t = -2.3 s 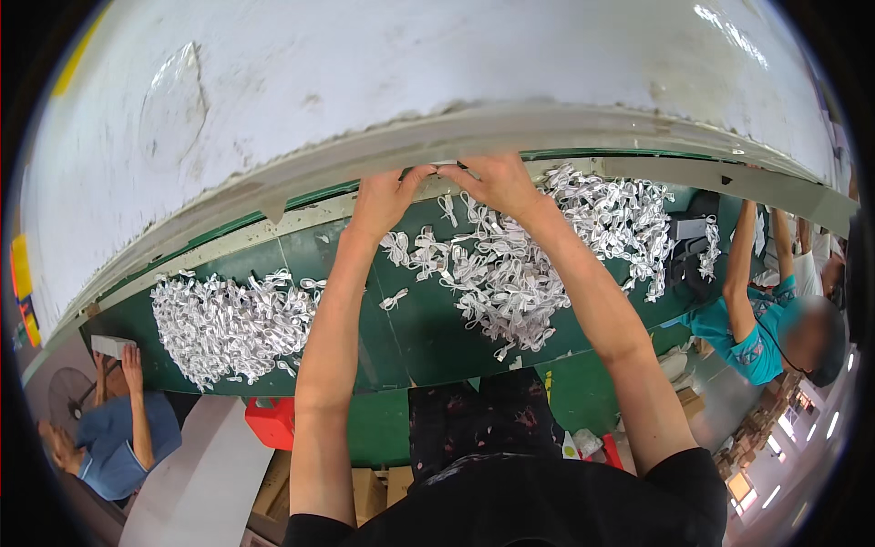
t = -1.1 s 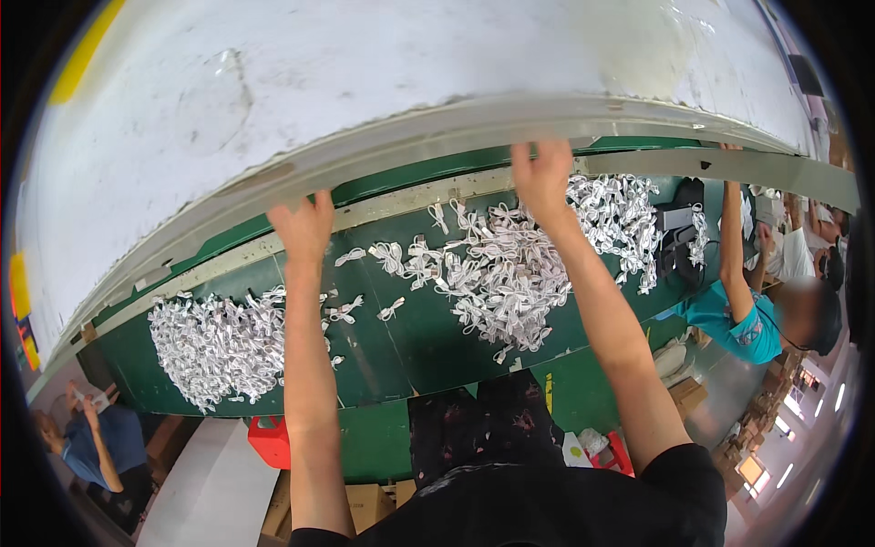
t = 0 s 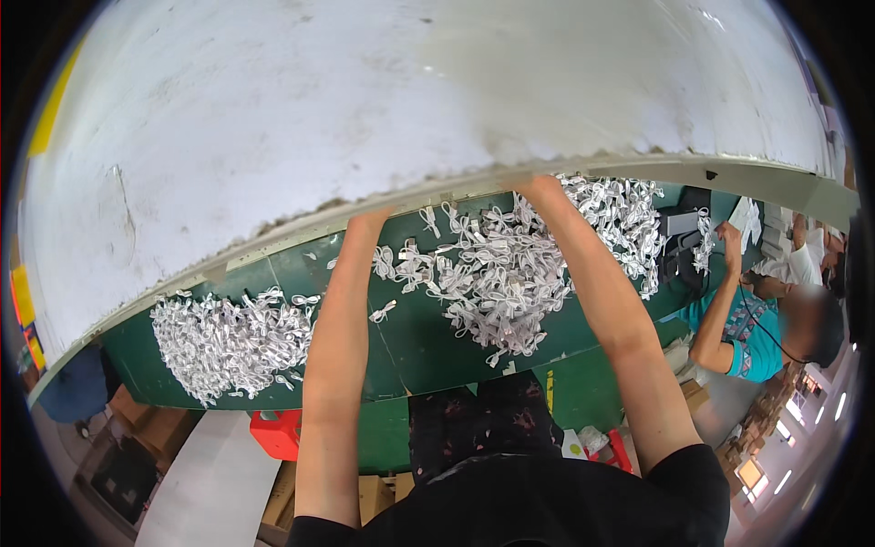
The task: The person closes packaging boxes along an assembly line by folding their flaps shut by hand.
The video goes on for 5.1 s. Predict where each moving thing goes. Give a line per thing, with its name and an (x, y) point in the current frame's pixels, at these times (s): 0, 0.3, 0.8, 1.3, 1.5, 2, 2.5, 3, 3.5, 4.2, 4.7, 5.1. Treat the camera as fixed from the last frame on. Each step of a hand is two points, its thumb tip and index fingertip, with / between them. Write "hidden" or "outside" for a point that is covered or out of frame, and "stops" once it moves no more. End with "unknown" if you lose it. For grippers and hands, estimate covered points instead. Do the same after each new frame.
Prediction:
small white box: hidden hidden hidden hidden hidden hidden (497, 173) (482, 167) (463, 161) hidden hidden hidden
left hand: (399, 161)/(401, 150) (425, 158)/(424, 148) (415, 169)/(416, 164) (411, 149)/(407, 142) (459, 155)/(454, 140) (501, 133)/(499, 126) (492, 165)/(485, 142) (474, 160)/(472, 141) (462, 166)/(458, 133) (436, 158)/(429, 133) (417, 159)/(427, 155) (407, 155)/(414, 146)
right hand: (464, 136)/(463, 119) (480, 141)/(476, 132) (474, 171)/(466, 159) (439, 175)/(417, 151) (547, 157)/(538, 136) (526, 132)/(530, 130) (510, 162)/(507, 138) (501, 167)/(486, 147) (485, 162)/(469, 142) (466, 173)/(447, 158) (455, 179)/(429, 162) (449, 174)/(419, 155)

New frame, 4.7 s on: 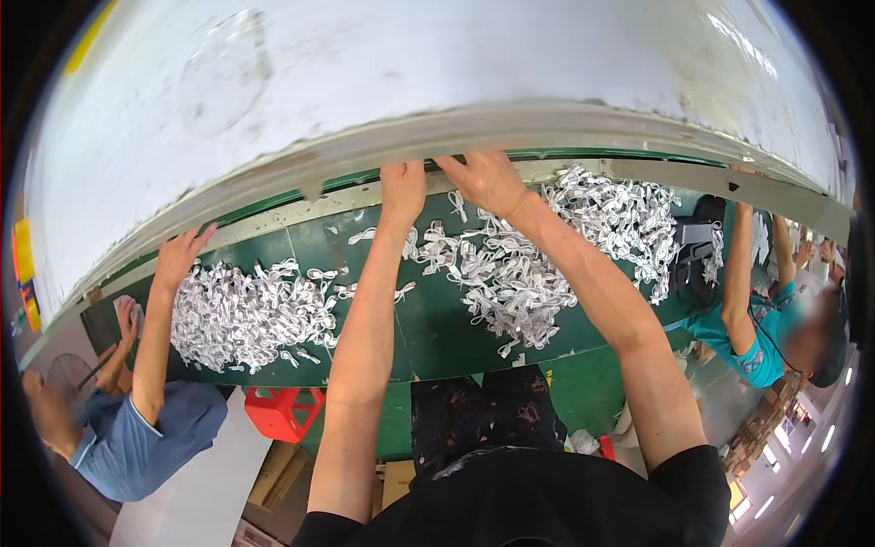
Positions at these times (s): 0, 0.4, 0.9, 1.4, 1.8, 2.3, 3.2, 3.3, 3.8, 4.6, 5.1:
left hand: (413, 141)/(423, 138) (403, 137)/(410, 129) (423, 139)/(418, 122) (462, 155)/(462, 144) (432, 196)/(434, 188) (458, 160)/(462, 155) (431, 150)/(429, 131) (430, 151)/(430, 134) (374, 155)/(373, 137) (489, 141)/(486, 120) (470, 139)/(470, 110)
right hand: (453, 163)/(428, 145) (447, 158)/(417, 137) (591, 129)/(587, 123) (554, 137)/(548, 141) (534, 162)/(533, 167) (534, 126)/(541, 123) (480, 143)/(475, 125) (482, 153)/(472, 129) (562, 140)/(557, 131) (518, 135)/(514, 118) (491, 137)/(486, 118)

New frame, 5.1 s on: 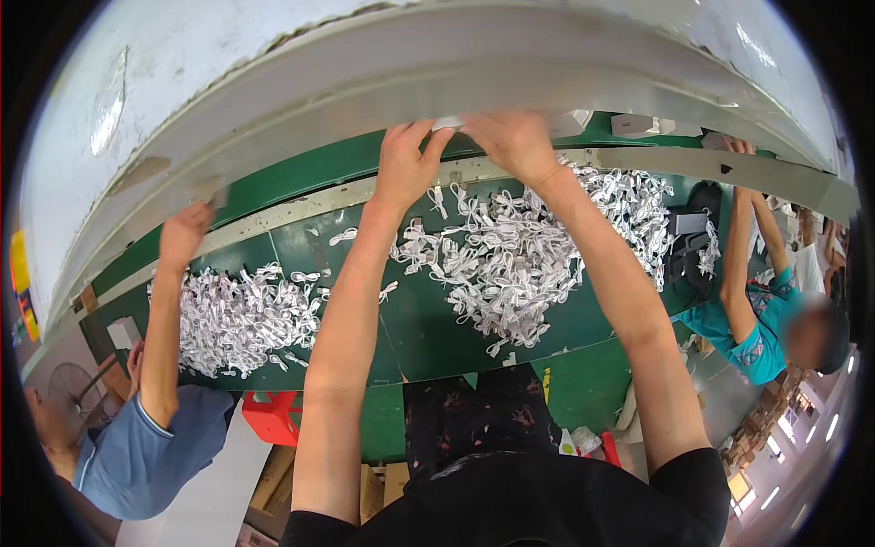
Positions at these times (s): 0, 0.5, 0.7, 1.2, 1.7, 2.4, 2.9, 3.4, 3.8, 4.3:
small white box: (570, 122) (570, 122) (570, 122) hidden hidden hidden hidden hidden hidden (321, 158)
left hand: (448, 133)/(446, 103) (428, 127)/(428, 106) (419, 128)/(416, 108) (380, 153)/(381, 140) (419, 147)/(414, 146) (402, 170)/(402, 173) (402, 169)/(399, 162) (404, 156)/(404, 150) (385, 166)/(384, 152) (325, 151)/(319, 132)
right hand: (469, 129)/(462, 110) (452, 127)/(445, 110) (451, 143)/(433, 114) (532, 153)/(528, 130) (515, 113)/(525, 112) (455, 156)/(457, 156) (445, 164)/(449, 157) (441, 157)/(432, 141) (429, 177)/(393, 152) (436, 170)/(418, 141)

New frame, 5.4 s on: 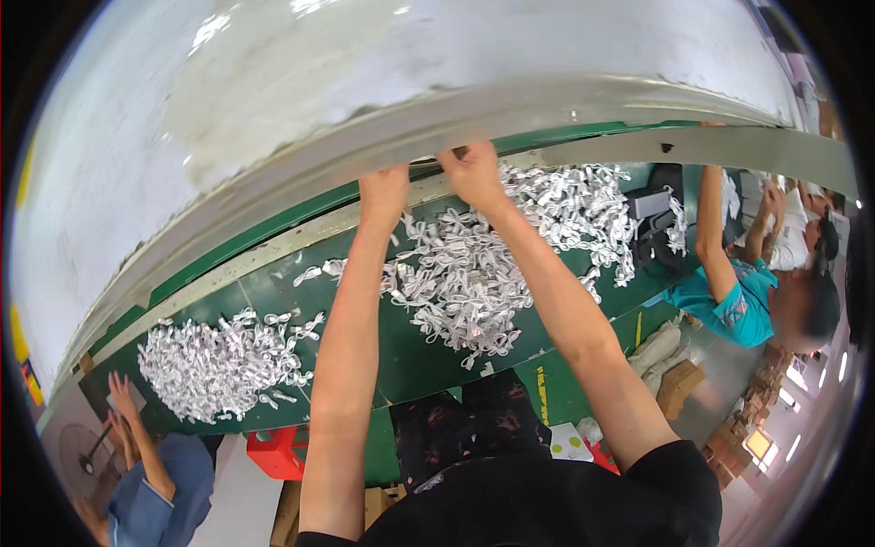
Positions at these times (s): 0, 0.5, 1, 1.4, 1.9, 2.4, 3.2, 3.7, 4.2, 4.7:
small white box: hidden (414, 158) (395, 168) (391, 170) (372, 175) (276, 201) stops
small white box: (415, 147) (415, 147) (415, 147) (415, 147) (415, 147) (415, 147) (405, 143) (388, 142) hidden hidden
left hand: (403, 146)/(408, 132) (406, 172)/(406, 140) (393, 173)/(393, 143) (379, 181)/(379, 151) (364, 182)/(351, 155) (340, 183)/(322, 153) (401, 138)/(389, 121) (390, 140)/(389, 135) (346, 155)/(345, 146) (334, 193)/(329, 177)
right hand: (436, 142)/(436, 138) (424, 170)/(420, 145) (416, 177)/(403, 151) (423, 192)/(390, 161) (391, 188)/(374, 162) (463, 148)/(452, 129) (403, 111)/(414, 103) (400, 120)/(408, 110) (376, 145)/(373, 132) (360, 188)/(353, 167)

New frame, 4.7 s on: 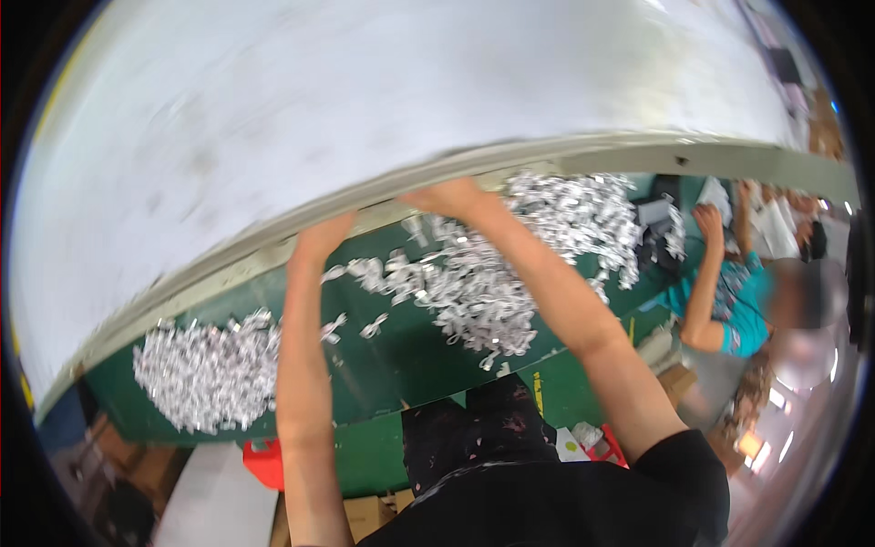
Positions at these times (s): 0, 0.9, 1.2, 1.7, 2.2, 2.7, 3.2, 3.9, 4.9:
small white box: hidden hidden hidden hidden hidden hidden (365, 177) (334, 181) (272, 233)
left hand: (357, 194)/(350, 178) (336, 191)/(335, 179) (316, 197)/(313, 185) (312, 206)/(307, 195) (291, 221)/(287, 203) (356, 215)/(343, 181) (365, 155)/(364, 145) (357, 154)/(361, 138) (321, 188)/(315, 157)
right hand: (390, 188)/(384, 167) (369, 186)/(364, 173) (358, 191)/(353, 182) (356, 210)/(330, 191) (353, 215)/(317, 191) (431, 158)/(414, 143) (376, 159)/(382, 141) (398, 139)/(388, 131) (350, 188)/(325, 174)

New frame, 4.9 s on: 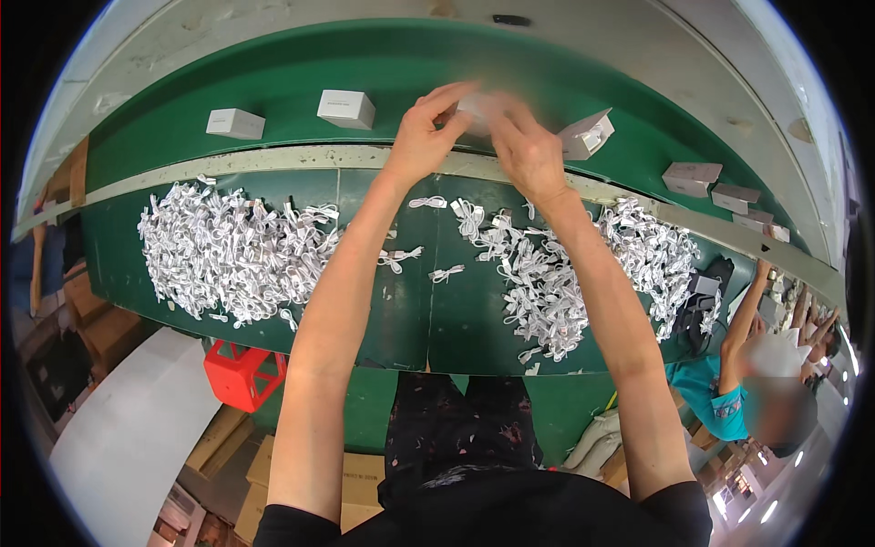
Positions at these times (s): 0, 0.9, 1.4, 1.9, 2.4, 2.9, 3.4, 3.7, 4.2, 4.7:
small white box: (477, 112) (482, 85) stops
small white box: (585, 134) (564, 128) (559, 137) (534, 138) (518, 128) (495, 130) (383, 107) stops
small white box: (690, 178) (690, 178) (690, 178) (690, 178) (690, 178) (690, 178) (626, 159) (578, 138) (578, 129) (552, 145)
left hand: (469, 114)/(478, 83) (548, 133)/(549, 115) (548, 125)/(557, 121) (518, 144)/(539, 127) (514, 144)/(528, 116) (477, 145)/(495, 112) (528, 145)/(537, 109) (563, 131)/(557, 116) (567, 134)/(566, 117) (542, 143)/(557, 137)
right hand: (495, 129)/(483, 103) (587, 121)/(582, 112) (572, 134)/(576, 126) (553, 153)/(553, 135) (531, 150)/(530, 127) (530, 171)/(512, 129) (622, 163)/(641, 139) (555, 154)/(582, 122) (579, 135)/(579, 121) (575, 150)/(567, 135)

